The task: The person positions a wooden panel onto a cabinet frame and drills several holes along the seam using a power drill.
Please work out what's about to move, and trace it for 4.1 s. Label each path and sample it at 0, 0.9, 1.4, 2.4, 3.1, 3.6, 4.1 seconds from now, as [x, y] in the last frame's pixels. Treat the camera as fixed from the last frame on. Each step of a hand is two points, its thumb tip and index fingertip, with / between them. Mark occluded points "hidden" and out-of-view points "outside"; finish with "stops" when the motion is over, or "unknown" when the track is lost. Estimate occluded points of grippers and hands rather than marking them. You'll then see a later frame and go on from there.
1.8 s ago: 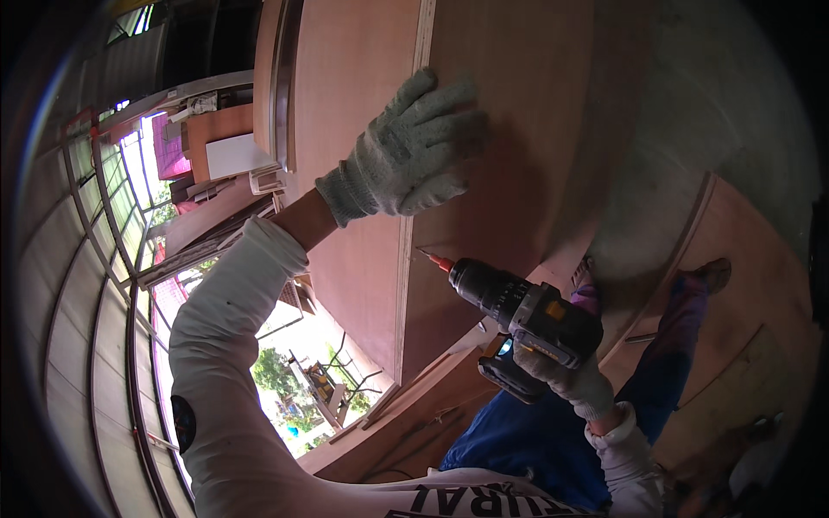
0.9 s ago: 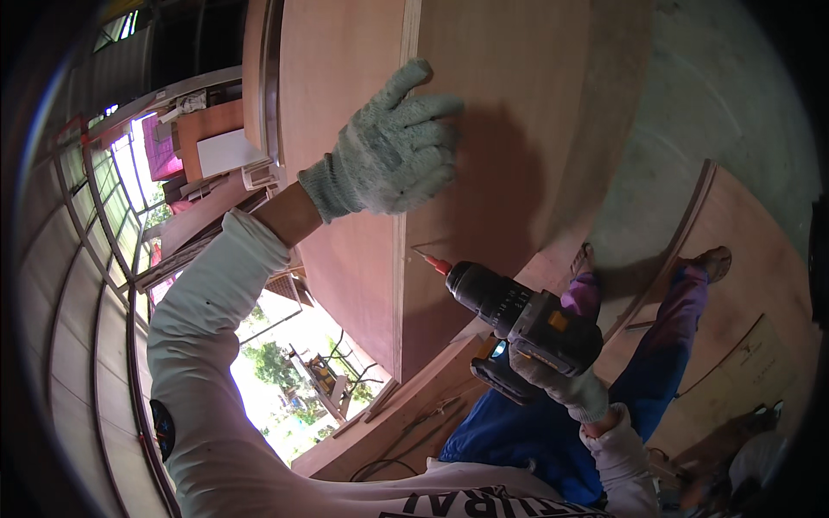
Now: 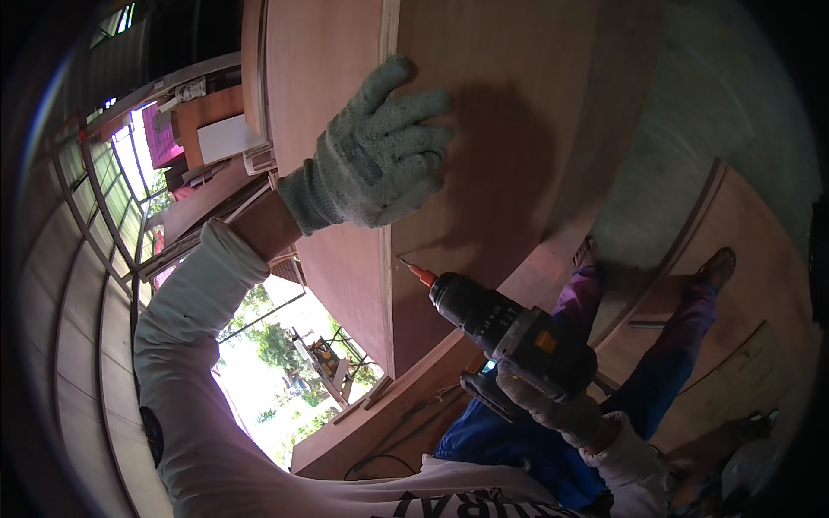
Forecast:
left hand: [428, 175]/[426, 167] [424, 181]/[422, 173] [419, 183]/[421, 174] [414, 193]/[426, 175] [411, 198]/[423, 163] [407, 200]/[423, 163] [404, 200]/[418, 169]
right hand: [501, 383]/[491, 376] [506, 381]/[496, 370] [504, 384]/[490, 374] [499, 383]/[490, 368] [502, 383]/[497, 340] stops

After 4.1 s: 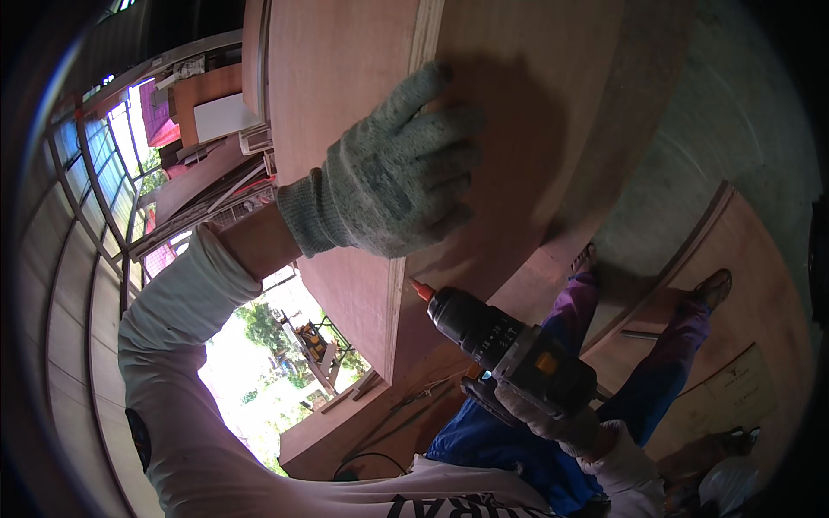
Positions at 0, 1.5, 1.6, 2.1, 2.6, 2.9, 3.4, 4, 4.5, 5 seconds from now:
cordless power drill: [517, 356] [516, 354] [512, 356] [511, 355] [513, 347] [517, 338] [520, 317] [703, 387] [752, 448] [726, 438]
left hand: [426, 222]/[443, 190] [428, 218]/[441, 198] [427, 219]/[438, 198] [433, 219]/[441, 199] [426, 217]/[439, 196] [440, 205]/[451, 182] [448, 194]/[459, 183] [467, 144]/[485, 89] [500, 363]/[494, 340] [457, 339]/[420, 310]
right hand: [516, 393]/[502, 361] [522, 376]/[499, 372] [527, 363]/[493, 370] [528, 357]/[493, 365] [530, 355]/[495, 358] [510, 385]/[504, 343] [514, 370]/[514, 339] [690, 408]/[699, 369] [757, 449]/[763, 429] [734, 449]/[745, 423]

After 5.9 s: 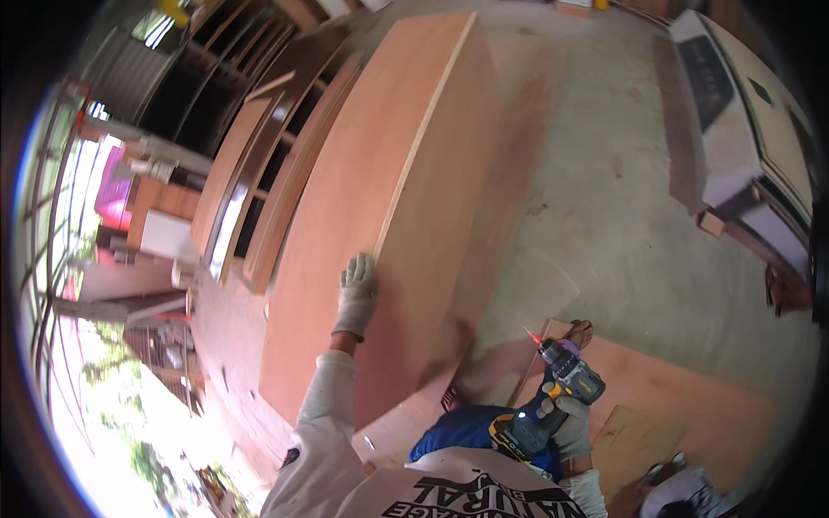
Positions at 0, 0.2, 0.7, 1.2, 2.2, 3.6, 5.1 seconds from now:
cordless power drill: [560, 386] [556, 400] [452, 367] [416, 376] [413, 375] [416, 381] [413, 392]
left hand: [376, 291]/[371, 266] [335, 336]/[329, 313] [356, 358]/[347, 328] [343, 353]/[336, 334] [345, 335]/[337, 334] [348, 342]/[334, 342] [338, 367]/[331, 347]
right hand: [562, 413]/[559, 389] [558, 414]/[551, 393] [448, 392]/[449, 373] [407, 401]/[412, 381] [407, 399]/[409, 378] [408, 406]/[407, 389] [407, 425]/[403, 399]

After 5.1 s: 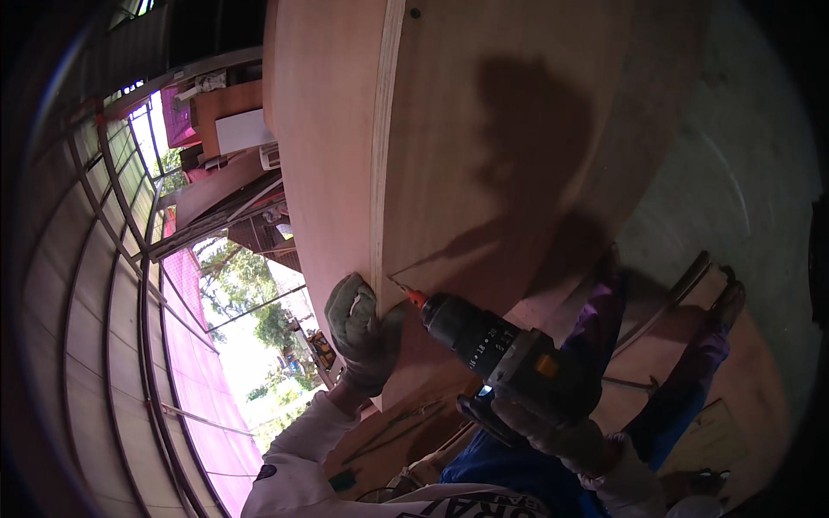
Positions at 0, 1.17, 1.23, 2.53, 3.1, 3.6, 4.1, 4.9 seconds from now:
cordless power drill: [514, 359] [514, 360] [514, 361] [496, 363] [493, 354] [491, 331] [507, 291] [740, 434]
left hand: [397, 308]/[371, 292] [408, 311]/[377, 293] [409, 311]/[377, 294] [401, 309]/[369, 290] [380, 300]/[369, 287] [400, 293]/[373, 275] [412, 273]/[383, 254] [462, 187]/[437, 161]
right hand: [495, 418]/[495, 377] [529, 379]/[490, 382] [523, 380]/[486, 386] [531, 358]/[488, 370] [533, 346]/[486, 357] [522, 340]/[477, 349] [513, 342]/[511, 308] [739, 452]/[773, 397]

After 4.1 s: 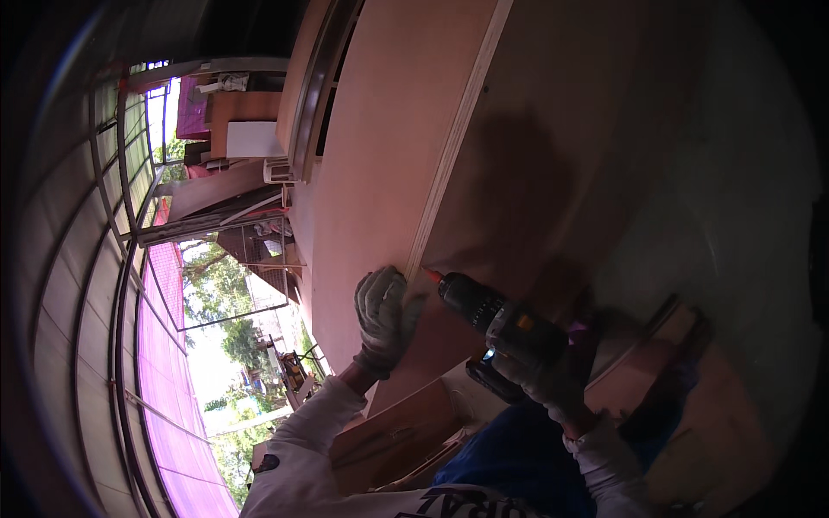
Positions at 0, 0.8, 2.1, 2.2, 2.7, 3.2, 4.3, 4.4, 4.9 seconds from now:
cordless power drill: [503, 322] [703, 443] hidden hidden hidden [700, 28] [684, 46] [686, 44] [683, 58]
left hand: [422, 300]/[404, 280] [475, 234]/[459, 209] outside outside outside [551, 15]/outside [575, 8]/outside [575, 8]/outside [574, 9]/outside
right hand: [504, 365]/[505, 337] [703, 456]/[732, 410] unknown

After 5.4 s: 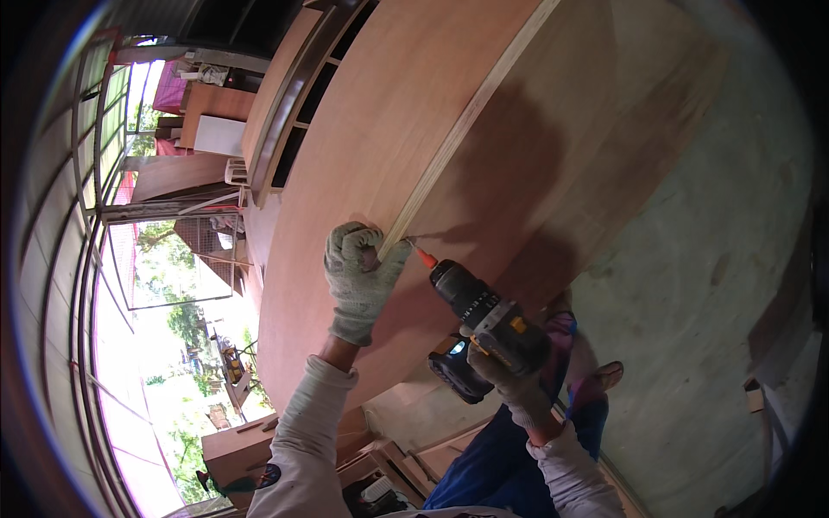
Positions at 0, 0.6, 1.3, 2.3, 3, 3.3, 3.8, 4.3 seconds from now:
cordless power drill: [492, 325] [494, 323] [494, 330] [481, 326] [482, 333] stops
left hand: [399, 246]/[375, 238] [398, 260]/[375, 243] [399, 267]/[391, 234] [385, 260]/[376, 239] [391, 268]/[383, 241] [394, 270]/[386, 245] [392, 273]/[386, 247] [393, 275]/[385, 252]
right hand: [472, 360]/[478, 337] [470, 362]/[478, 340] [471, 364]/[478, 343] [460, 367]/[478, 328] [472, 376]/[473, 345] [467, 381]/[471, 348] [471, 378]/[475, 346] [474, 382]/[470, 355]

